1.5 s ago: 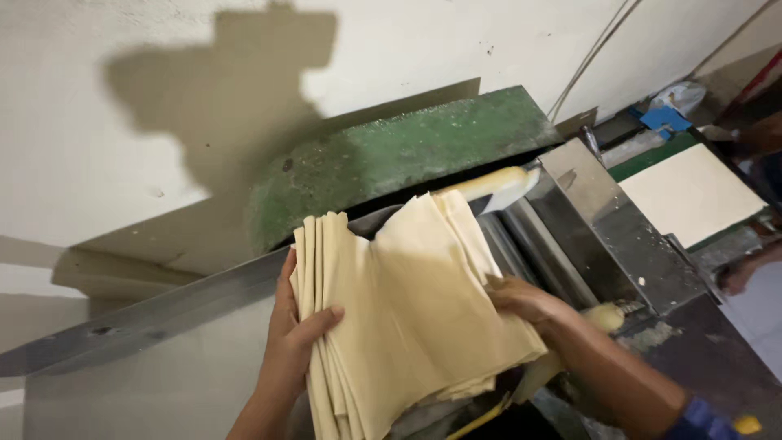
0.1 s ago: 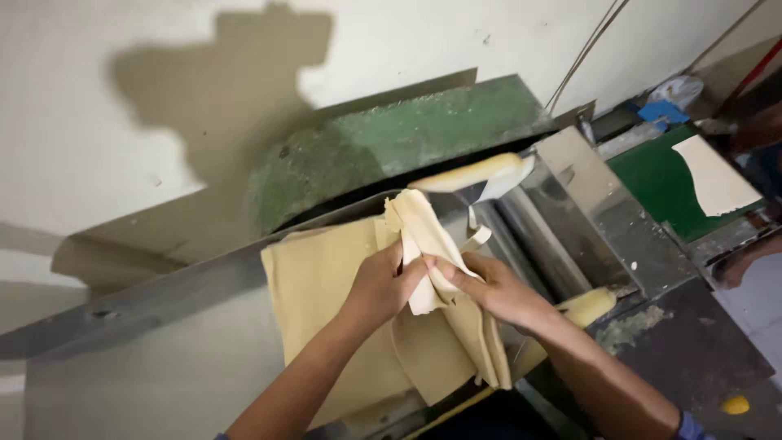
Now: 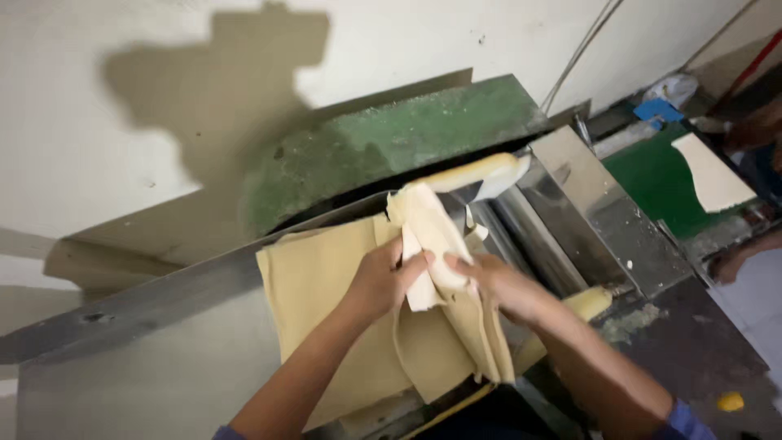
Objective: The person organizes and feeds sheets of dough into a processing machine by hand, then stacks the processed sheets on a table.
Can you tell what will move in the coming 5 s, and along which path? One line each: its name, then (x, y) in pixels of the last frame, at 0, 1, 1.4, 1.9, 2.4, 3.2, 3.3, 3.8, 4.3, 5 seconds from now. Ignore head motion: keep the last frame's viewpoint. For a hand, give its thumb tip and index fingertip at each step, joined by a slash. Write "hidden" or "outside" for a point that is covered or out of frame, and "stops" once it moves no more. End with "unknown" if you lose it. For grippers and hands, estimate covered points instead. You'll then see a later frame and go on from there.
bunch of pale dough sheets: (447, 281) (468, 265) (462, 268) (472, 274) (395, 277) (425, 294) (418, 288) (446, 262) (454, 265) (444, 263)
left hand: (430, 254)/(423, 260) (452, 245)/(466, 226) (405, 286)/(379, 295) (338, 283)/(320, 258) (242, 326)/(213, 291) (367, 270)/(373, 281) (379, 280)/(379, 290) (475, 307)/(439, 288) (464, 303)/(436, 288) (473, 336)/(456, 313)
right hand: (445, 254)/(445, 272) (473, 272)/(475, 263) (462, 268)/(474, 255) (563, 249)/(596, 279) (386, 278)/(383, 267) (486, 244)/(477, 258) (477, 251)/(470, 258) (455, 246)/(451, 252) (451, 223)/(449, 256) (453, 278)/(460, 275)

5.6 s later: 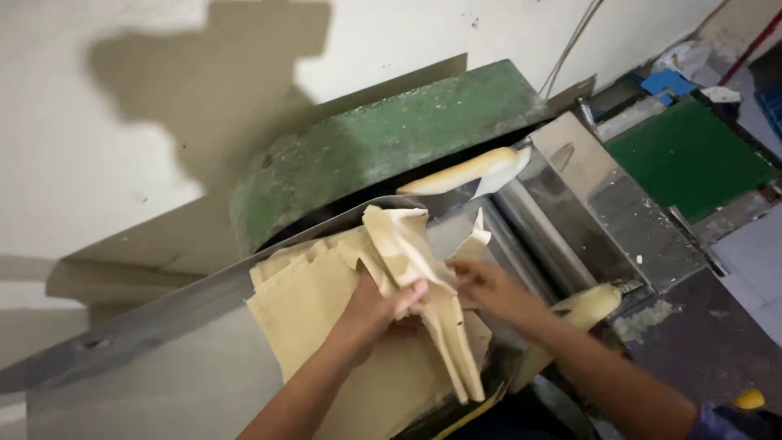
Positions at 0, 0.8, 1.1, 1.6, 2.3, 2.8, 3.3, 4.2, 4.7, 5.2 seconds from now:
bunch of pale dough sheets: (422, 287) (406, 293) (414, 300) (385, 296) (388, 313) (385, 327) (384, 330) (370, 342) (455, 305) (553, 262)
left hand: (428, 286)/(398, 255) (391, 350)/(391, 315) (401, 361)/(399, 329) (388, 353)/(368, 302) (389, 313)/(388, 339) (391, 335)/(396, 323) (392, 337)/(397, 321) (307, 398)/(316, 351) unknown
right hand: (455, 292)/(445, 269) (459, 322)/(465, 301) (451, 330)/(456, 303) (440, 328)/(443, 322) (421, 366)/(393, 312) (407, 374)/(417, 296) (402, 354)/(392, 311) (448, 311)/(439, 320) (481, 316)/(499, 239) (530, 291)/(482, 282)

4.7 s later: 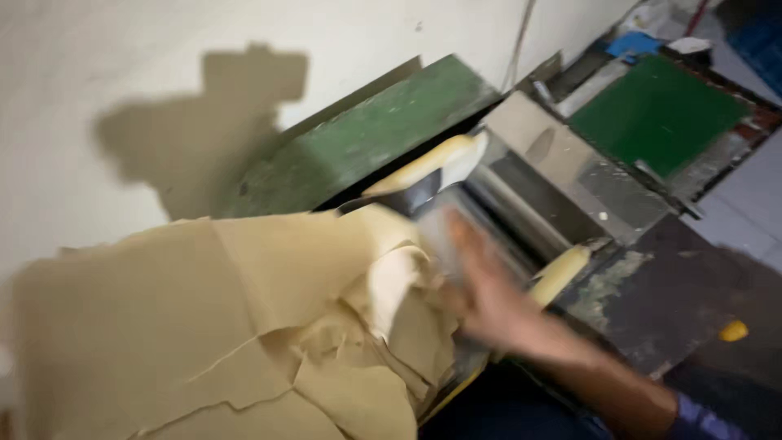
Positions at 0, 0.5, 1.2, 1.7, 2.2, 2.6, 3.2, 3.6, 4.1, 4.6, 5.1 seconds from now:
bunch of pale dough sheets: (418, 292) (499, 236) (478, 244) (479, 265) (449, 276) (461, 265) (478, 260) (505, 224) (501, 238) (502, 243) (492, 243)
stack of pale dough sheets: (277, 341) (277, 341) (277, 341) (277, 341) (277, 341) (277, 341) (277, 341) (277, 341) (277, 341) (277, 341) (328, 349)
right hand: (442, 299)/(447, 224) (490, 268)/(452, 268) (526, 270)/(498, 251) (586, 294)/(570, 259) (504, 345)/(489, 318) (455, 345)/(429, 299) (409, 366)/(430, 251) (526, 233)/(496, 230) (527, 214)/(510, 223) (502, 286)/(513, 269) (477, 297)/(483, 288)

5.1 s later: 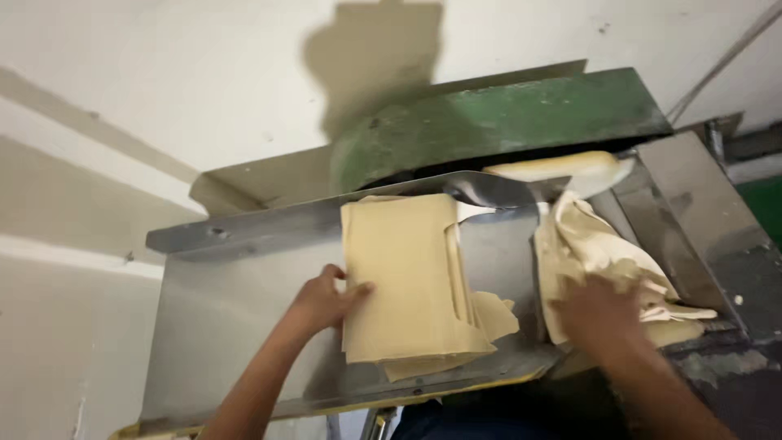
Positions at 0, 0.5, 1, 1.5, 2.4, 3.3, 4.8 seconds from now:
stack of pale dough sheets: (403, 281) (402, 281) (459, 273) (505, 240) (498, 257) (470, 265) (454, 278)
left hand: (371, 284)/(340, 278) (378, 292)/(342, 279) (473, 258)/(435, 232) (653, 232)/(658, 187) (613, 278)/(614, 254) (615, 279)/(620, 262) (401, 275)/(385, 284)
right hand: (557, 305)/(565, 302) (467, 319)/(462, 290) (428, 335)/(460, 256) (616, 273)/(584, 266) (626, 306)/(641, 285) (574, 298)/(618, 284) (553, 284)/(547, 266)

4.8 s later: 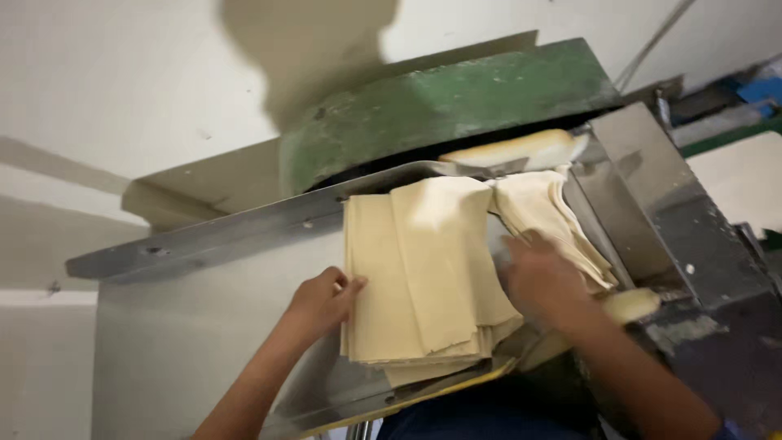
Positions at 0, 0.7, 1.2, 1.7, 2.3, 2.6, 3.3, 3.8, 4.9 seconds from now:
stack of pale dough sheets: (418, 271) (440, 259) (452, 254) (448, 257) (461, 265) (515, 246) (465, 260) (466, 258) (486, 254)
left hand: (361, 277)/(346, 286) (415, 262)/(430, 267) (436, 289)/(449, 271) (426, 257)/(414, 236) (395, 274)/(403, 261) (379, 272)/(386, 252) (381, 274)/(388, 280) (409, 269)/(416, 264) (436, 253)/(436, 262)
right hand: (516, 268)/(509, 250) (417, 249)/(445, 224) (437, 237)/(445, 202) (458, 248)/(459, 239) (515, 238)/(521, 235) (625, 187)/(617, 187) (522, 267)/(540, 218) (546, 277)/(543, 238) (494, 259)/(502, 265)

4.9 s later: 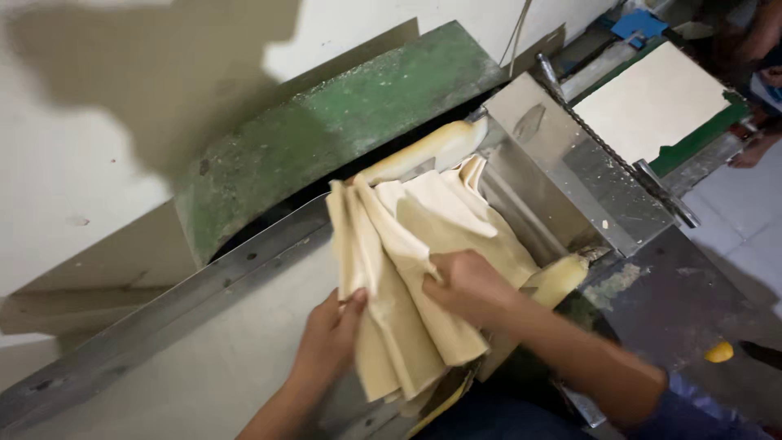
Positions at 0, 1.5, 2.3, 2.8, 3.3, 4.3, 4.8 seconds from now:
stack of pale dough sheets: (415, 275) (415, 276) (392, 292) (395, 289) (408, 276) (439, 247) (434, 254)
left hand: (363, 293)/(369, 298) (375, 296)/(369, 264) (312, 343)/(322, 329) (331, 346)/(342, 334) (354, 312)/(364, 296) (378, 258)/(357, 222) (410, 244)/(402, 221)
right hand: (426, 278)/(436, 279) (380, 311)/(389, 247) (493, 236)/(484, 236) (465, 309)/(456, 264) (489, 285)/(472, 241) (404, 324)/(420, 246) (452, 261)/(445, 279)

